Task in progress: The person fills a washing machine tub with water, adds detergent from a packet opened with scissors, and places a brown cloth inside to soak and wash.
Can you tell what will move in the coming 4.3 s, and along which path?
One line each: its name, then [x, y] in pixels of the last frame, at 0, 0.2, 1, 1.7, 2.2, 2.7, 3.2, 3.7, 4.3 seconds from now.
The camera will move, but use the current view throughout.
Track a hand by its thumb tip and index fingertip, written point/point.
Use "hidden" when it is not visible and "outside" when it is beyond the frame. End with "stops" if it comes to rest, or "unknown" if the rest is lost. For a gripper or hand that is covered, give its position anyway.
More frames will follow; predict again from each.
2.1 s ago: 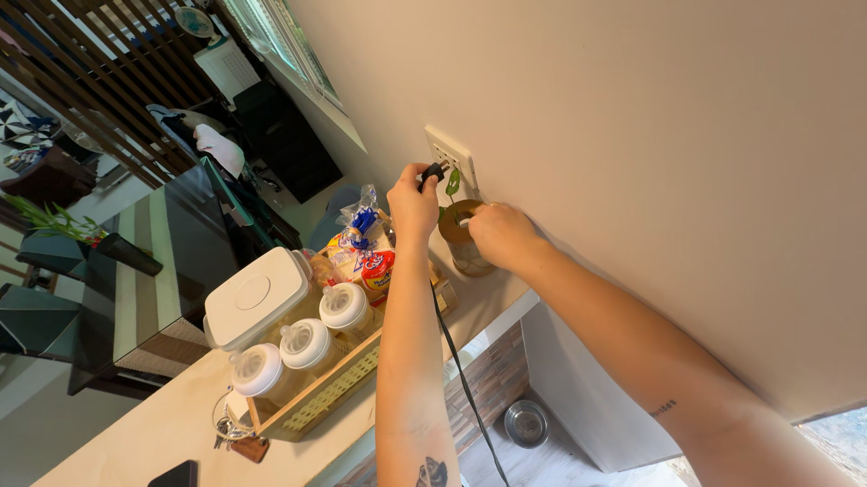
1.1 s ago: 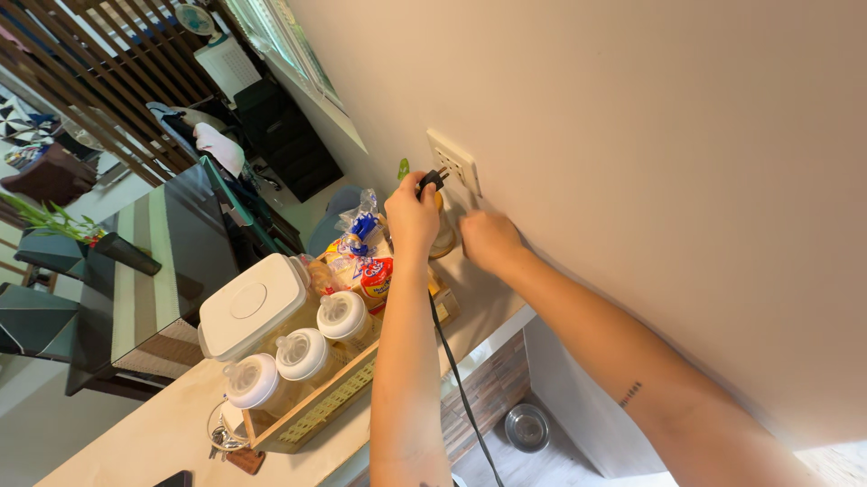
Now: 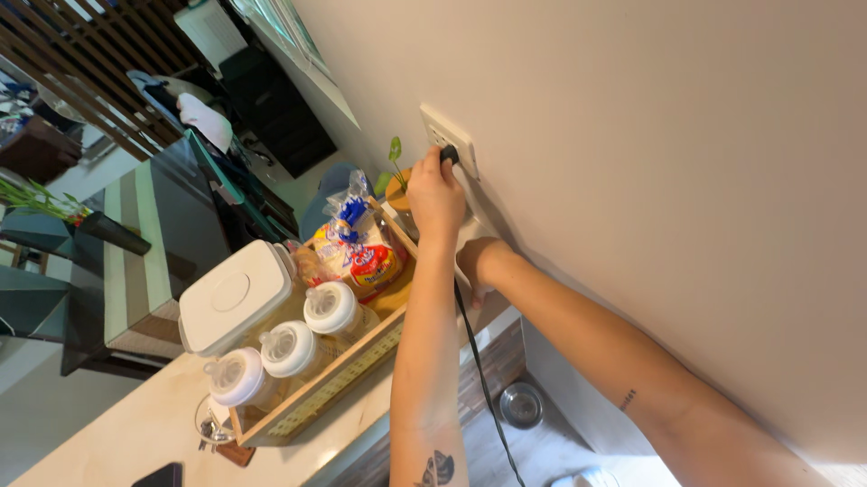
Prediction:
black power plug with cord: [448, 156] [450, 151] [444, 146] [389, 433] [442, 369] [485, 316] hidden hidden hidden
left hand: [445, 164]/[440, 150] [447, 157]/[441, 140] [506, 437]/[502, 445] outside outside outside outside outside outside
right hand: [482, 310]/[484, 280] [482, 306]/[489, 276] [482, 319]/[473, 312] [517, 439]/[501, 427] outside outside outside outside outside

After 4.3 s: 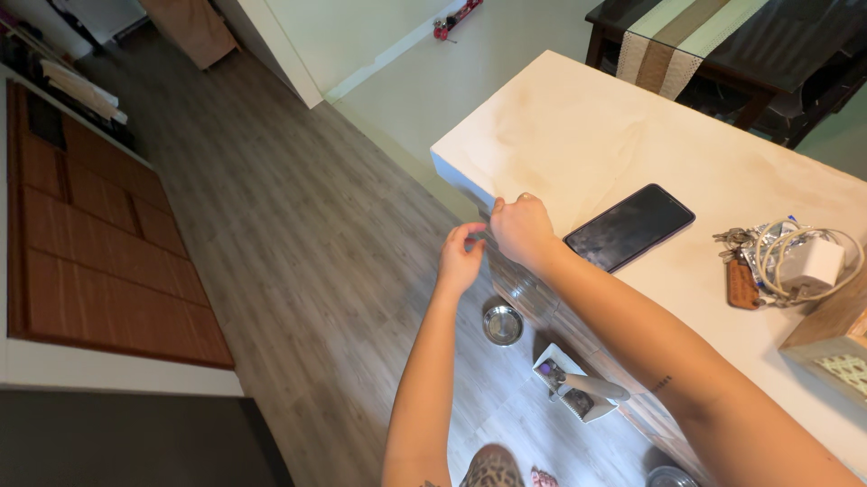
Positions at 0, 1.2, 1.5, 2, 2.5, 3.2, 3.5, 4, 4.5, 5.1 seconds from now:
brown cloth: hidden [521, 219] [521, 219] [521, 219] [521, 219] [521, 219] [521, 219] [521, 219] [578, 233] [578, 187]
left hand: [484, 243]/[482, 226] [401, 185]/[405, 164] [402, 183]/[400, 182] [438, 132]/[436, 131] [493, 77]/[494, 74] [527, 104]/[537, 103] [536, 138]/[545, 138] [535, 161]/[544, 163] [536, 177]/[556, 173] [572, 140]/[577, 154]
right hand: [506, 233]/[506, 205] [428, 143]/[432, 131] [431, 146]/[434, 133] [458, 117]/[459, 100] [507, 35]/[513, 24] [544, 168]/[570, 173] [544, 200]/[569, 217] [571, 209]/[567, 245] [572, 232]/[574, 253] [546, 137]/[555, 132]

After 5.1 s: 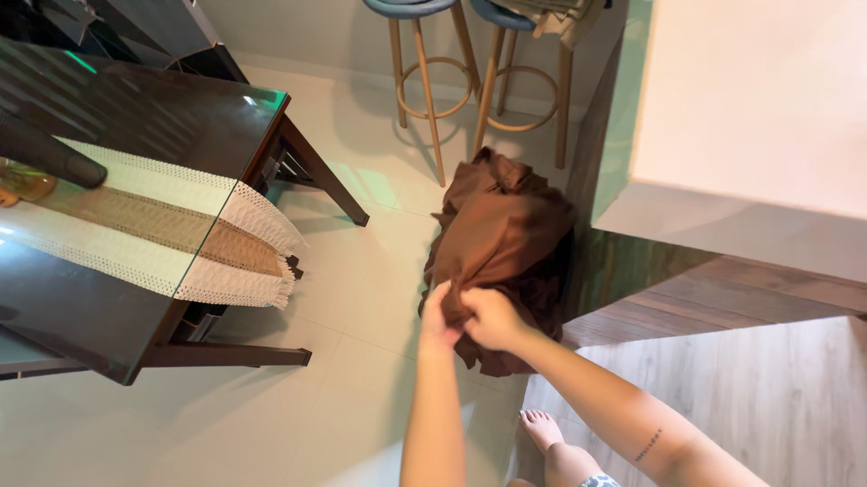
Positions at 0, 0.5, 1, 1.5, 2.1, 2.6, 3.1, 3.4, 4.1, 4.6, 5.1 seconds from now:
brown cloth: [499, 254] [464, 286] [437, 284] [454, 279] [463, 284] [412, 368] outside outside outside outside outside
left hand: [449, 280]/[455, 270] [398, 361]/[399, 307] [400, 344]/[339, 313] [380, 327]/[368, 324] [402, 343]/[397, 344] [431, 445]/[398, 351] outside outside outside unknown
right hand: [469, 317]/[456, 305] [514, 288]/[511, 238] [396, 251]/[383, 249] [501, 266]/[518, 245] [517, 267]/[517, 254] [421, 344]/[381, 315] outside outside unknown

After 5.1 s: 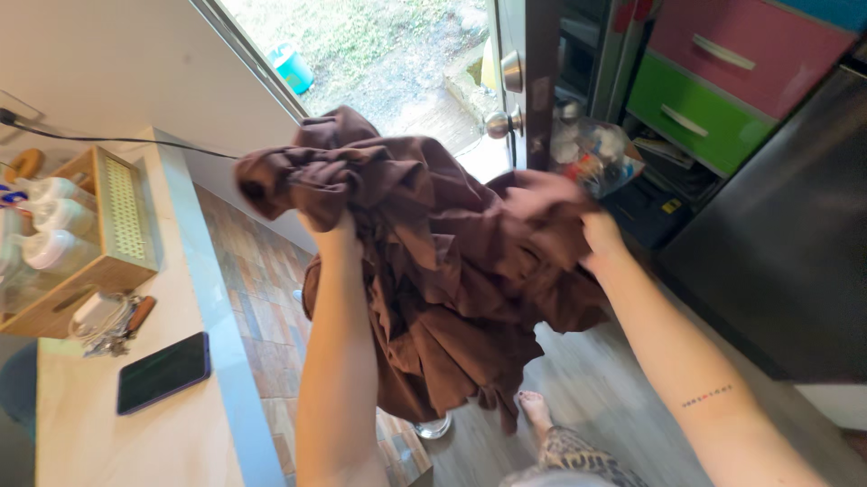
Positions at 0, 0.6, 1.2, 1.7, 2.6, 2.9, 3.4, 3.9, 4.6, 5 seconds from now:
brown cloth: [433, 257] [429, 164] [408, 170] [385, 145] [385, 4] [385, 9] [398, 51] [380, 11] outside [397, 18]
left hand: [342, 166]/[340, 159] [405, 170]/[400, 161] [374, 155]/[366, 149] [314, 127]/[305, 123] outside outside [364, 160]/[368, 161] [418, 173]/[408, 164] [373, 103]/[378, 109] [339, 12]/[346, 11]
right hand: [569, 202]/[553, 190] [356, 171]/[362, 156] [513, 280]/[509, 289] [465, 258]/[465, 260] [356, 24]/outside [442, 13]/[427, 9] outside outside outside outside

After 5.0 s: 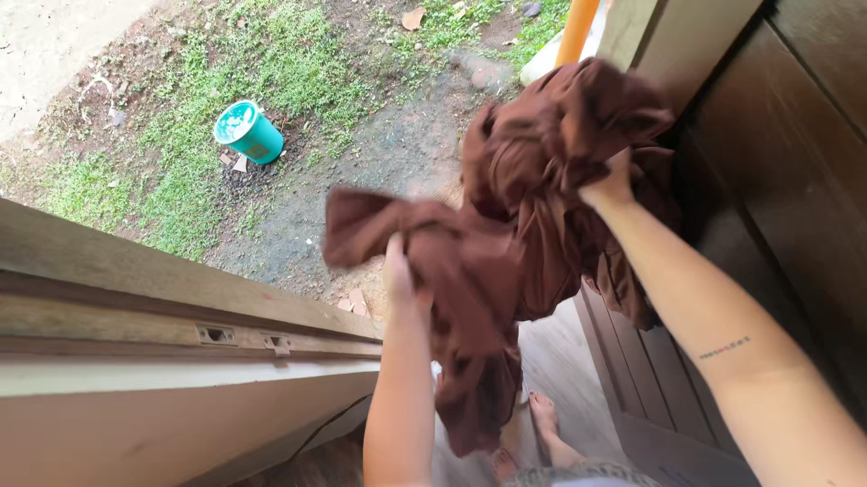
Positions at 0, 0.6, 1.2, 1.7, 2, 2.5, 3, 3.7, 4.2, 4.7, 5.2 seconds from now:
brown cloth: [515, 230] [529, 225] [528, 98] [452, 28] outside outside outside outside outside outside outside
left hand: [410, 224]/[417, 214] [566, 154]/[544, 141] [450, 136]/[426, 61] [453, 185]/[420, 172] [355, 101]/[348, 115] outside outside outside outside outside outside
right hand: [578, 134]/[584, 111] [548, 219]/[570, 172] outside outside outside outside outside outside outside outside outside

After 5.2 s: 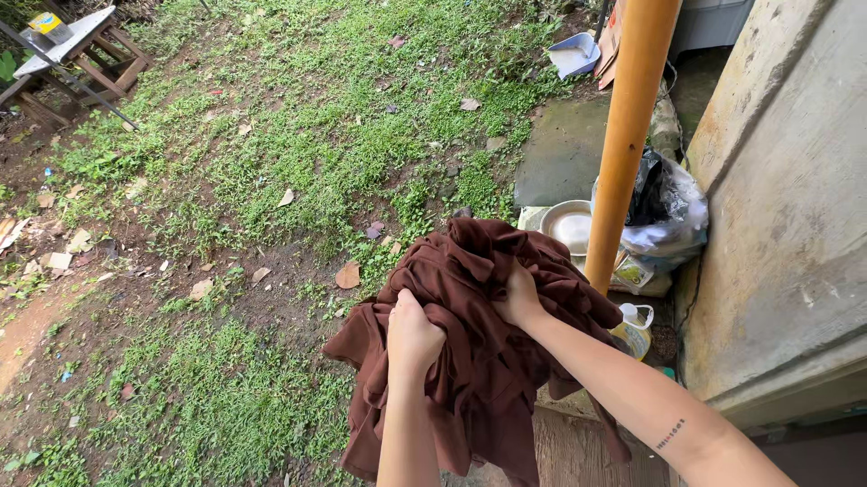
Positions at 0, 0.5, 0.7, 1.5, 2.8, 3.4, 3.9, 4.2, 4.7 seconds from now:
brown cloth: [470, 345] [458, 355] [456, 361] [421, 348] [446, 82] outside outside outside outside
left hand: [428, 315]/[416, 306] [422, 328]/[411, 318] [417, 334]/[405, 323] [378, 333]/[356, 310] [428, 70]/[420, 43] outside outside outside outside
right hand: [476, 294]/[493, 250] [475, 305]/[489, 266] [470, 306]/[483, 269] [430, 294]/[434, 257] [456, 55]/[462, 38] outside outside outside outside

